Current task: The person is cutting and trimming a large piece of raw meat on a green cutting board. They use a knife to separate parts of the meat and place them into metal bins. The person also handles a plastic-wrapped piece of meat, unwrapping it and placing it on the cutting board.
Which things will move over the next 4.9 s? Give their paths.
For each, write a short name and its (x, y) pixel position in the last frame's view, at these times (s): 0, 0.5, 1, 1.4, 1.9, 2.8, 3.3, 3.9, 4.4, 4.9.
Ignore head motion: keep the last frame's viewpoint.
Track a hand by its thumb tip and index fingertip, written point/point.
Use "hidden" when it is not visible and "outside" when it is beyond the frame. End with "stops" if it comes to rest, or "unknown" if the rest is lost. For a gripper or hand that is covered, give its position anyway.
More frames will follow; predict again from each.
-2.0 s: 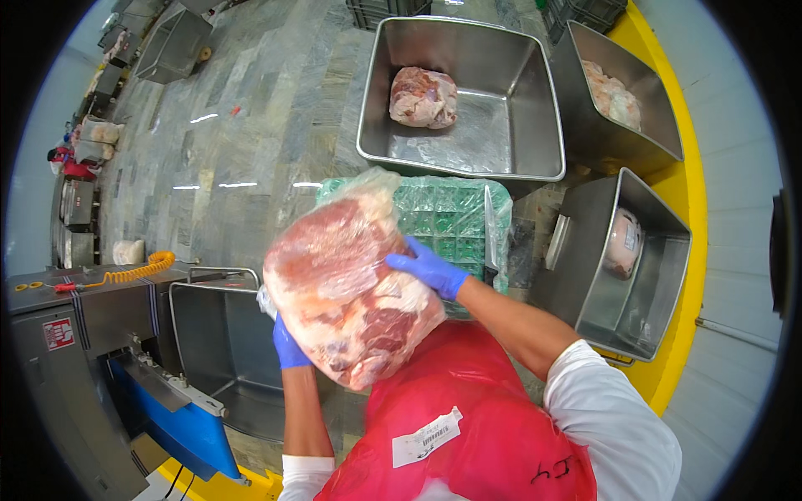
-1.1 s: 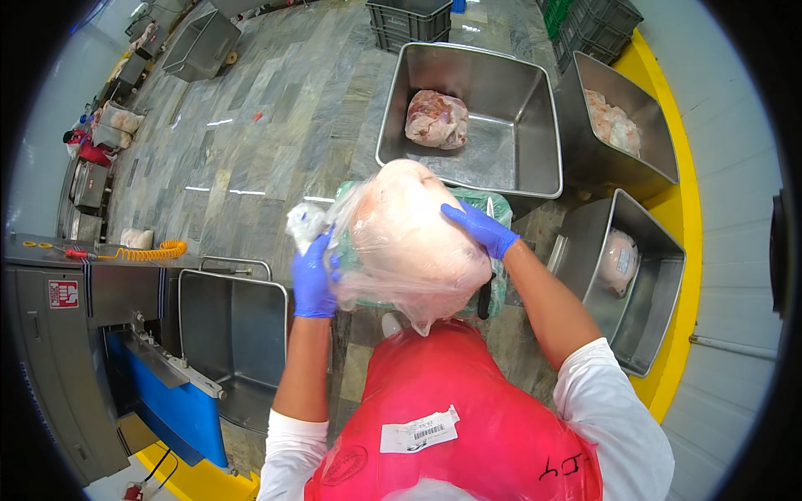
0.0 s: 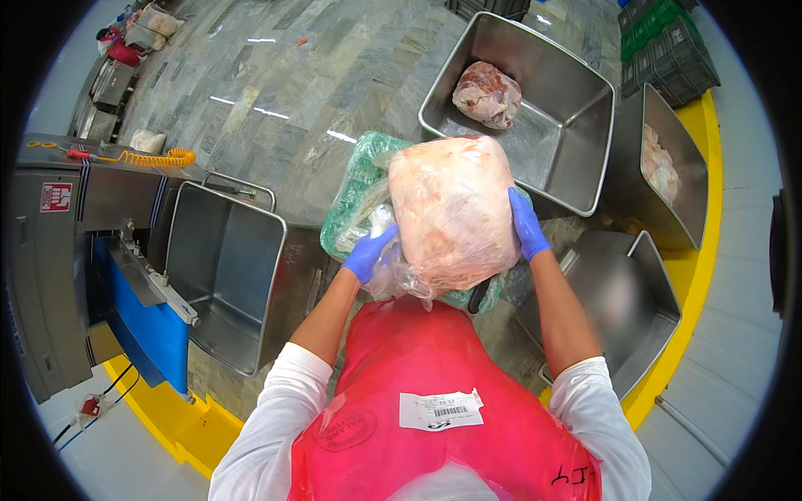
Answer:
large raw pork leg: (454, 210) (458, 204) (457, 210) (457, 209) (459, 210) (398, 210) (359, 221) (356, 226) (348, 227) (372, 239)
clear plastic wrap with white wad: (391, 257) (398, 257) (435, 254) (429, 255) (427, 254) (428, 241) (423, 252) (427, 255) (422, 259) (445, 255)
left hand: (396, 230)/(399, 231) (383, 243)/(377, 228) (389, 227)/(391, 218) (402, 222)/(409, 221) (394, 224)/(396, 218) (351, 228)/(361, 222) (315, 217)/(334, 209) (310, 237)/(324, 227) (333, 250)/(351, 240) (332, 254)/(350, 243)
right hand: (510, 192)/(506, 192) (455, 271)/(452, 259) (557, 236)/(561, 230) (503, 186)/(513, 182) (536, 182)/(531, 187) (440, 185)/(438, 195) (447, 258)/(455, 255) (385, 154)/(382, 154) (382, 156)/(371, 155) (432, 176)/(426, 173)

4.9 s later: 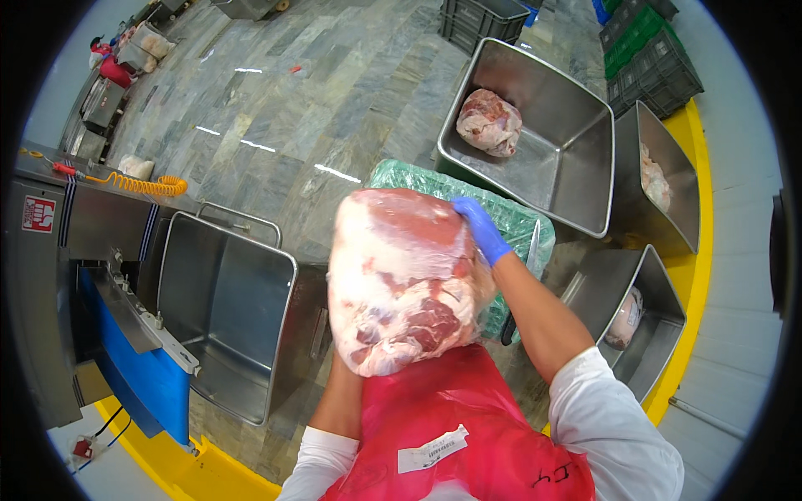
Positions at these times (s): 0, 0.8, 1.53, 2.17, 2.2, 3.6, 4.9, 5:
large raw pork leg: (403, 278) (440, 250) (440, 250) (440, 250) (440, 250) (433, 240) (435, 230) (435, 230)
clear plastic wrap with white wad: (479, 291) (439, 325) (441, 342) (431, 343) (427, 340) (426, 325) (414, 321) (424, 321)
left hand: (357, 297)/(374, 283) (379, 276)/(404, 274) (441, 312)/(446, 306) (428, 360)/(426, 349) (423, 350)/(421, 342) (427, 309)/(423, 293) (418, 296)/(409, 292) (426, 293)/(419, 285)
right hand: (457, 208)/(449, 205) (498, 310)/(489, 314) (470, 332)/(466, 318) (434, 303)/(440, 303) (439, 303)/(440, 303) (446, 305)/(433, 240) (443, 299)/(438, 302) (446, 297)/(442, 299)

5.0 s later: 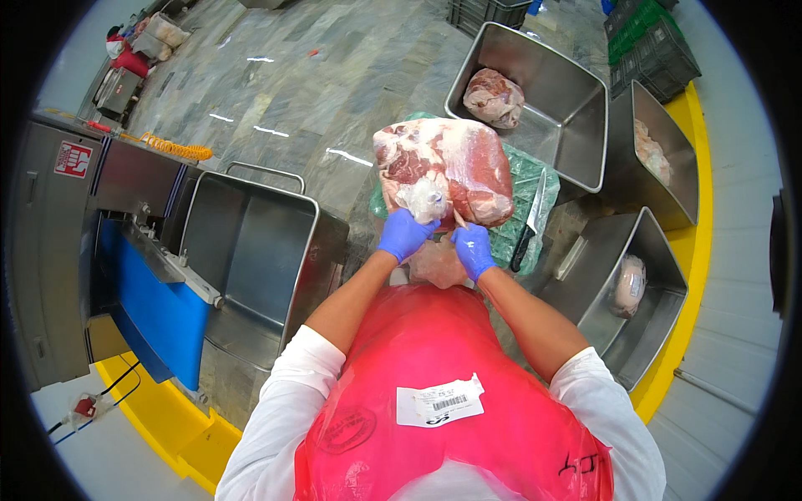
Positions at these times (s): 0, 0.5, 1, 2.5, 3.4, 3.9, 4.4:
clear plastic wrap with white wad: (434, 250) (443, 246) (471, 223) (540, 175) (592, 201) (755, 193) hidden
left hand: (436, 221)/(429, 216) (438, 213)/(431, 211) (441, 215)/(437, 215) (568, 123)/(583, 124) (578, 192)/(569, 193) (483, 128)/(477, 132) (343, 221)/(354, 231)
right hand: (454, 230)/(450, 234) (460, 204)/(466, 210) (517, 159)/(508, 167) (552, 131)/(556, 112) (606, 196)/(604, 185) (753, 185)/(748, 181) (576, 186)/(572, 189)

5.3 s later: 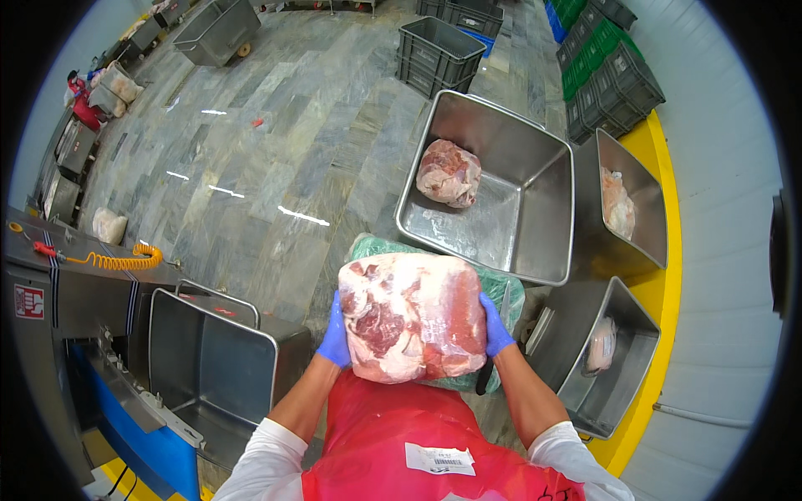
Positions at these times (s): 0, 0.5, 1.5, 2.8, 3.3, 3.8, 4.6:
large raw pork leg: (411, 316) (495, 171) (518, 196) (518, 196) (518, 196) (518, 196) hidden
left hand: (343, 289)/(373, 286) (401, 184)/(426, 194) (361, 340)/(329, 310) (329, 341)/(326, 341) (400, 417)/(394, 414) (424, 412)/(414, 408) (517, 375)/(506, 364)
right hand: (484, 291)/(461, 296) (576, 220)/(538, 220) (534, 435)/(531, 440) (484, 470)/(477, 473) (474, 466)/(460, 470) (440, 490)/(437, 492) (466, 454)/(454, 455)

